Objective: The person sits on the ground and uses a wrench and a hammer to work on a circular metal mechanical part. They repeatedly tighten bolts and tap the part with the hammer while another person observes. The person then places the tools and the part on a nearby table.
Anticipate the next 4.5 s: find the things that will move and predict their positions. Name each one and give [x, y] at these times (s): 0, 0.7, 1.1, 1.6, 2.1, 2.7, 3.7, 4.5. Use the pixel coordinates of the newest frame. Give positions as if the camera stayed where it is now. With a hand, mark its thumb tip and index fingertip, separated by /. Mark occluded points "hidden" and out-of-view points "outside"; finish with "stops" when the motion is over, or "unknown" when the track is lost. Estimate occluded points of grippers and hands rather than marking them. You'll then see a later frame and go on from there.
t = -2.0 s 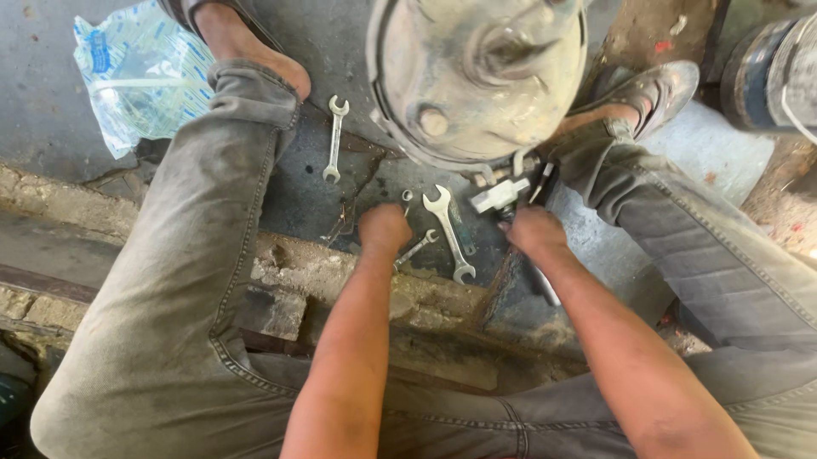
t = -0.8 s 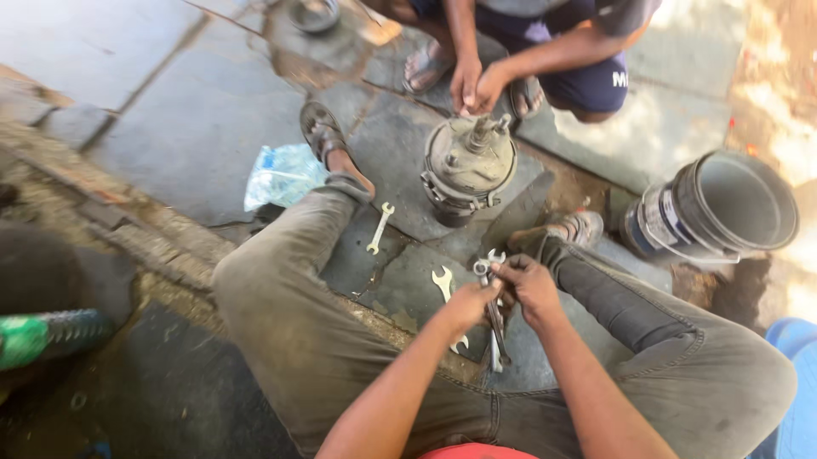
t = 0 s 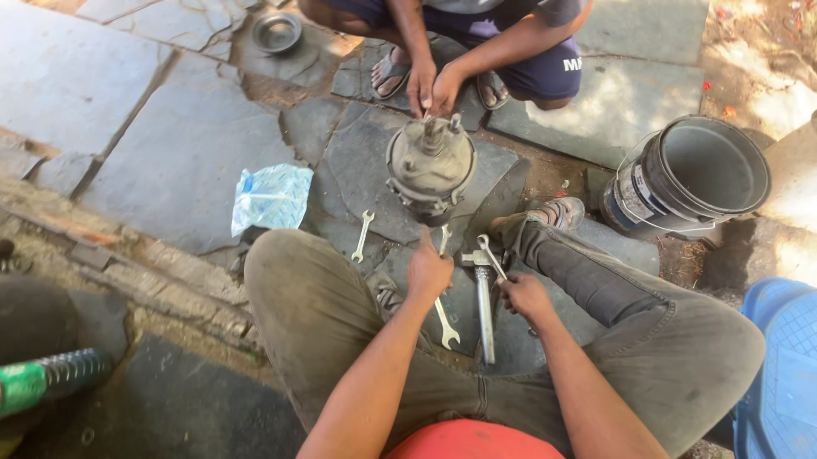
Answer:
long ring spanner: [498, 268] [483, 262] [487, 264] [487, 231] [464, 226] [484, 240] [462, 217] [463, 218]
small open-ended spanner: [443, 245] [435, 230] stops
left hand: [442, 259]/[422, 232] [440, 226]/[434, 214] [428, 202]/[444, 212] [429, 208]/[440, 214] [429, 208]/[443, 212] [424, 214]/[436, 216] stops
right hand: [497, 278]/[496, 286] [481, 268]/[483, 277] [485, 268]/[486, 267] [480, 229]/[483, 224] [463, 215]/[466, 202] [481, 272]/[502, 278] [459, 212]/[462, 195] [456, 226]/[468, 206]

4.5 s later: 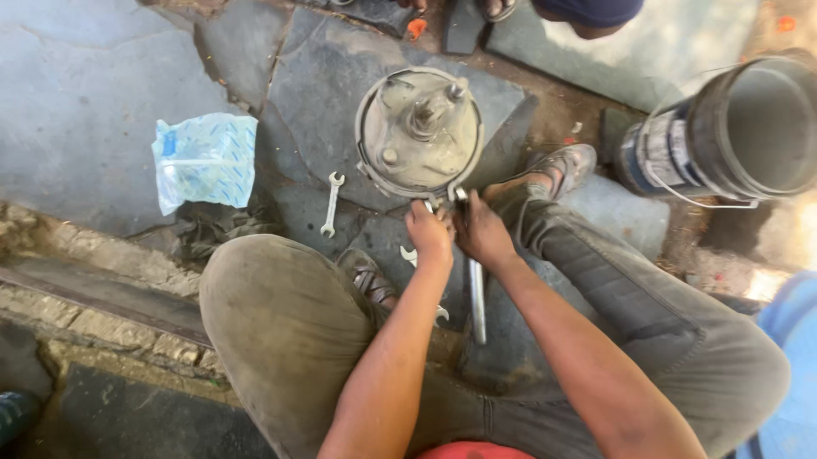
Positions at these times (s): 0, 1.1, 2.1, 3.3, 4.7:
long ring spanner: [463, 214] [460, 218] [512, 268] [470, 216] [460, 214]
left hand: [419, 206]/[430, 206] [419, 208]/[439, 214] [448, 215]/[437, 209] [428, 210]/[439, 214] [422, 208]/[442, 212]
right hand: [455, 223]/[471, 198] [452, 212]/[457, 193] [482, 251]/[476, 251] [454, 233]/[461, 212] [457, 207]/[457, 190]

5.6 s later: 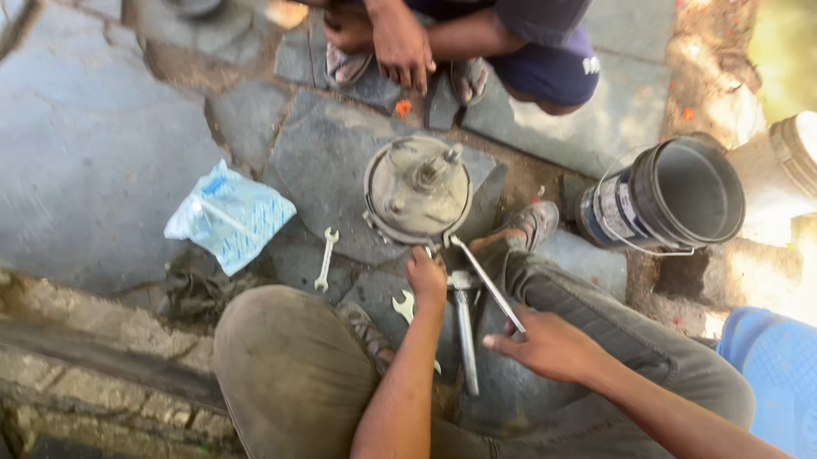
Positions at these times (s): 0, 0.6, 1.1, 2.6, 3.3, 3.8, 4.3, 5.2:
long ring spanner: [492, 288] [524, 303] [530, 309] [450, 261] [494, 298] [476, 267] [456, 269] [482, 302]
right hand: [497, 342]/[518, 338] [524, 293]/[519, 284] [522, 303]/[520, 295] [437, 259]/[442, 257] [468, 286]/[466, 295] [471, 274]/[475, 265] [445, 277]/[451, 266] [470, 285]/[459, 282]

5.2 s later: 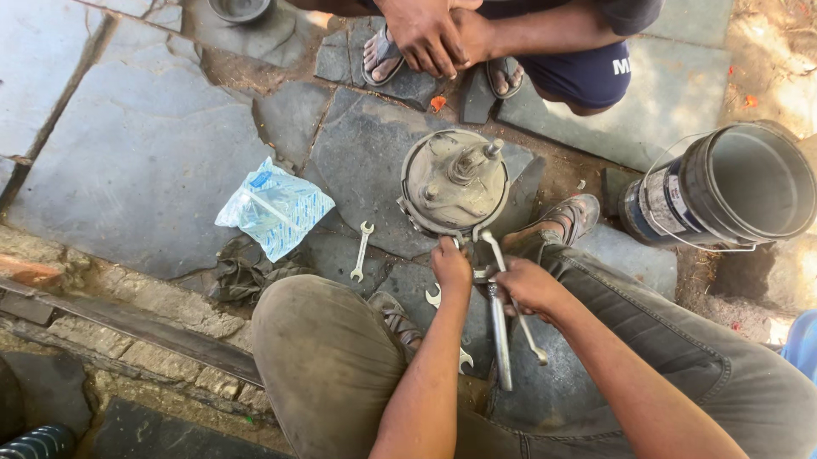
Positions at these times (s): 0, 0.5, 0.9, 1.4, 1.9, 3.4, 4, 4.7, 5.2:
long ring spanner: [513, 296] [492, 256] [502, 263] [515, 298] [512, 298] [513, 303] [536, 287] [536, 278] [486, 247]
small open-ended spanner: [456, 246] [468, 249] [475, 257] [466, 251] [455, 246] [457, 250] [452, 235] [453, 240] [453, 243]
left hand: [445, 235]/[459, 242] [457, 245]/[463, 251] [460, 245]/[469, 251] [457, 245]/[472, 258] [444, 239]/[460, 247] [452, 235]/[451, 236] [442, 228]/[454, 232] stops
right hand: [501, 278]/[490, 274] [484, 251]/[493, 244] [479, 271]/[482, 266] [507, 339]/[524, 337] [491, 280]/[494, 280] [504, 306]/[518, 337] [535, 283]/[527, 286] [526, 278]/[523, 276] [480, 243]/[489, 220]

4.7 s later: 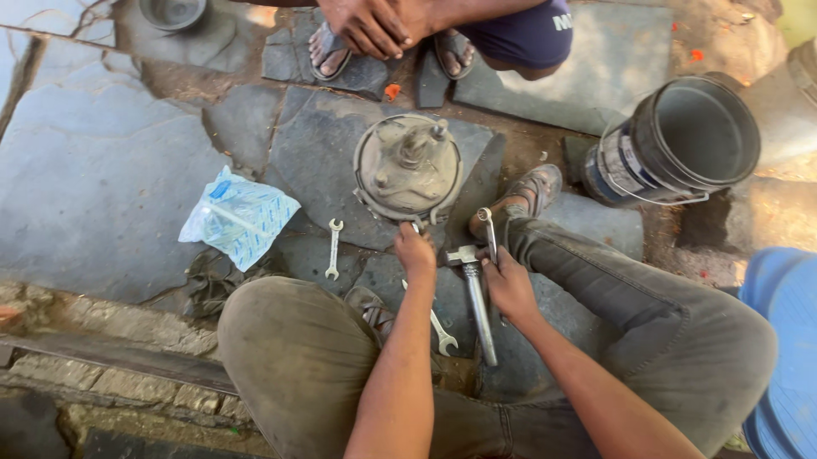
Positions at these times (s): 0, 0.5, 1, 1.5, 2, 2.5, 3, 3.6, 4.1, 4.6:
long ring spanner: [495, 259] [446, 234] [447, 243] [471, 266] [480, 250] [450, 236] [450, 238] [470, 277] [486, 249] [448, 233]
left hand: [403, 221]/[417, 227] [402, 225]/[416, 228] [404, 223]/[417, 227] [413, 222]/[412, 224] [407, 224]/[419, 225] [405, 227]/[419, 232] [406, 227]/[417, 230] [419, 229]/[410, 229] [404, 227]/[404, 227] [404, 221]/[418, 227]
right hand: [486, 260]/[483, 258] [441, 231]/[447, 207] [433, 263]/[443, 254] [455, 271]/[457, 273] [476, 252]/[477, 237] [443, 232]/[449, 221] [443, 250]/[441, 241] [466, 312]/[481, 320] [475, 241]/[472, 240] [439, 227]/[445, 209]

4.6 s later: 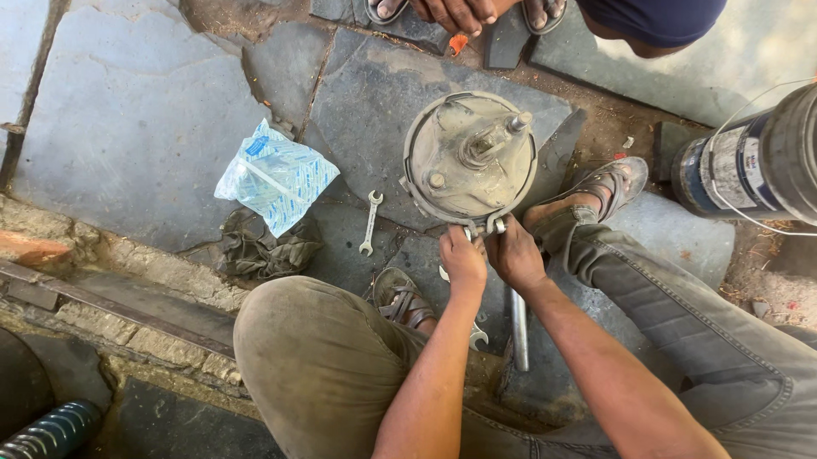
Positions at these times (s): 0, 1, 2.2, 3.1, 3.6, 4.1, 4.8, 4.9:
long ring spanner: [499, 242] [524, 300] [501, 231] [501, 251] [528, 297] [517, 248] [497, 227] [497, 243]
small open-ended spanner: [467, 236] [468, 220] [463, 224] [462, 222] [469, 218] [467, 222] [465, 214] [460, 215]
left hand: [451, 220]/[465, 227] [465, 223]/[462, 221] [450, 215]/[461, 220] [450, 216]/[462, 222] [456, 211]/[467, 219] [453, 213]/[464, 216] [452, 213]/[459, 218] [448, 206]/[459, 209]
right hand: [490, 233]/[499, 214] [504, 319]/[517, 334] [496, 224]/[503, 206] [477, 283]/[496, 274] [507, 300]/[509, 307] [507, 255]/[519, 243] [483, 241]/[484, 244] [488, 259]/[491, 253]

